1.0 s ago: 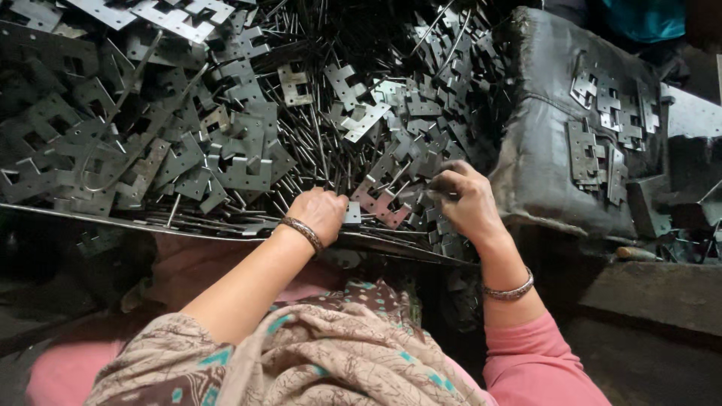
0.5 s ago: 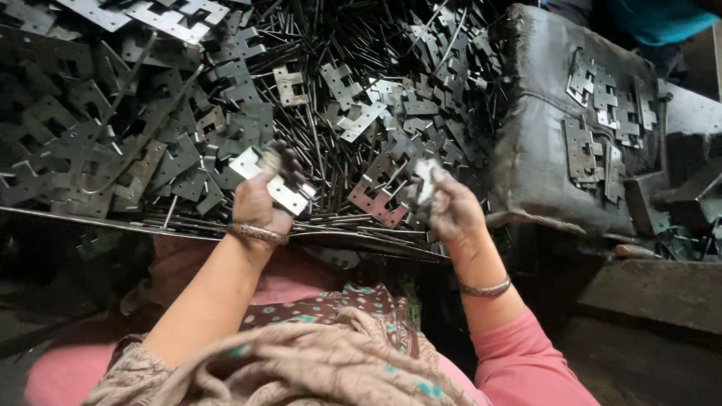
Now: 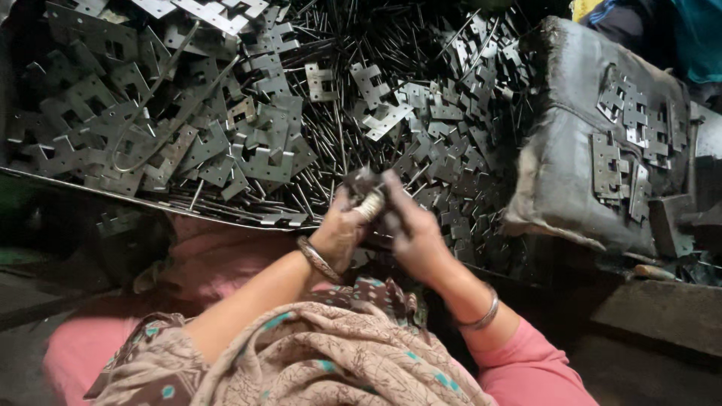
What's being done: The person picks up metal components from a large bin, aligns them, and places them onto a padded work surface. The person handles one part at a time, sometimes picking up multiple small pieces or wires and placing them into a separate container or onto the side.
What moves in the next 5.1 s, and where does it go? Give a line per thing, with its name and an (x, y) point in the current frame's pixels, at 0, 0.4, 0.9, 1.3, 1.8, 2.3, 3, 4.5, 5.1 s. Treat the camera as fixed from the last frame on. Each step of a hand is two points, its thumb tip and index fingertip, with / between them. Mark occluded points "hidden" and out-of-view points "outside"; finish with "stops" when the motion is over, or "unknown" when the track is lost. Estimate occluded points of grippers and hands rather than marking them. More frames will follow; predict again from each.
shiny steel hinge leaf: (363, 201) (465, 203) (598, 173) (606, 165) stops
grey steel hinge leaf: (384, 209) (479, 214) (610, 177) (625, 167) (625, 167) (625, 167) hidden hidden hidden
grey steel hinge leaf: hidden hidden hidden hidden (360, 202) (374, 205) (641, 149) (632, 112) (632, 112)
dark steel hinge leaf: hidden hidden hidden (445, 142) (459, 164) (408, 187) (648, 154) (642, 114) (642, 114)
reddish-tinted hinge leaf: (399, 204) (399, 204) (399, 204) (399, 204) (399, 204) (399, 204) (399, 204) (331, 209) (271, 141)
left hand: (371, 203)/(375, 187) (283, 195)/(261, 174) (322, 183)/(312, 167) (325, 181)/(338, 167) (340, 208)/(352, 196) (346, 170)/(371, 166) (372, 215)/(361, 186) (338, 211)/(343, 201) (299, 185)/(324, 104)
right hand: (391, 222)/(389, 174) (481, 199)/(466, 172) (576, 174)/(584, 145) (423, 168)/(433, 126) (453, 164)/(455, 154) (403, 211)/(409, 177) (633, 166)/(646, 148) (449, 168)/(438, 133) (451, 159)/(458, 139)

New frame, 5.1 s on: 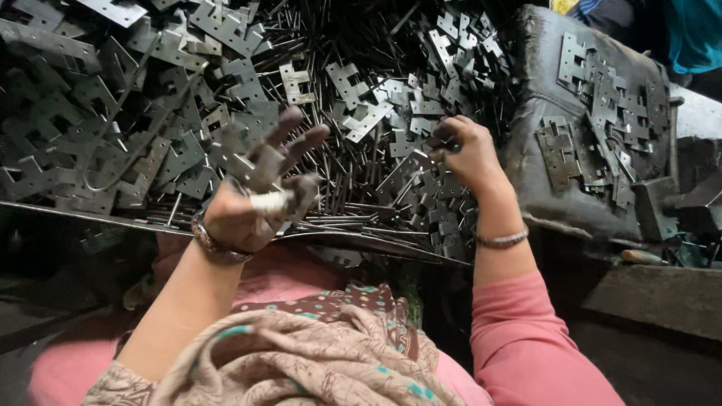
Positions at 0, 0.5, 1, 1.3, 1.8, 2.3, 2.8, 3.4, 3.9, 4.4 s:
bright steel hinge leaf: hidden (376, 218) (321, 183) (366, 215) (686, 167) (632, 160) stops
grey steel hinge leaf: (440, 147) (451, 177) (423, 191) (372, 221) (689, 173) (642, 160) stops
dull steel hinge leaf: hidden hidden hidden hidden (400, 185) (400, 185) (391, 176) (285, 145) hidden hidden
dark notched hinge leaf: hidden hidden hidden hidden hidden hidden (427, 173) (466, 192) (448, 204) (350, 238)
grey steel hinge leaf: hidden hidden hidden hidden hidden hidden hidden hidden (369, 190) (334, 206)
left hand: (270, 202)/(292, 115) (361, 213)/(366, 209) (342, 172)/(349, 156) (357, 194)/(381, 196) (352, 234)/(360, 200) (358, 225)/(357, 200) (373, 194)/(376, 171) (324, 185)/(338, 142) (353, 206)/(361, 192) (333, 192)/(360, 193)
right hand: (436, 156)/(441, 135) (457, 183)/(460, 170) (431, 188)/(441, 148) (378, 229)/(370, 180) (653, 167)/(685, 130) (525, 162)/(530, 137) (430, 190)/(413, 170) (481, 173)/(465, 162) (456, 186)/(442, 166) (368, 250)/(353, 200)

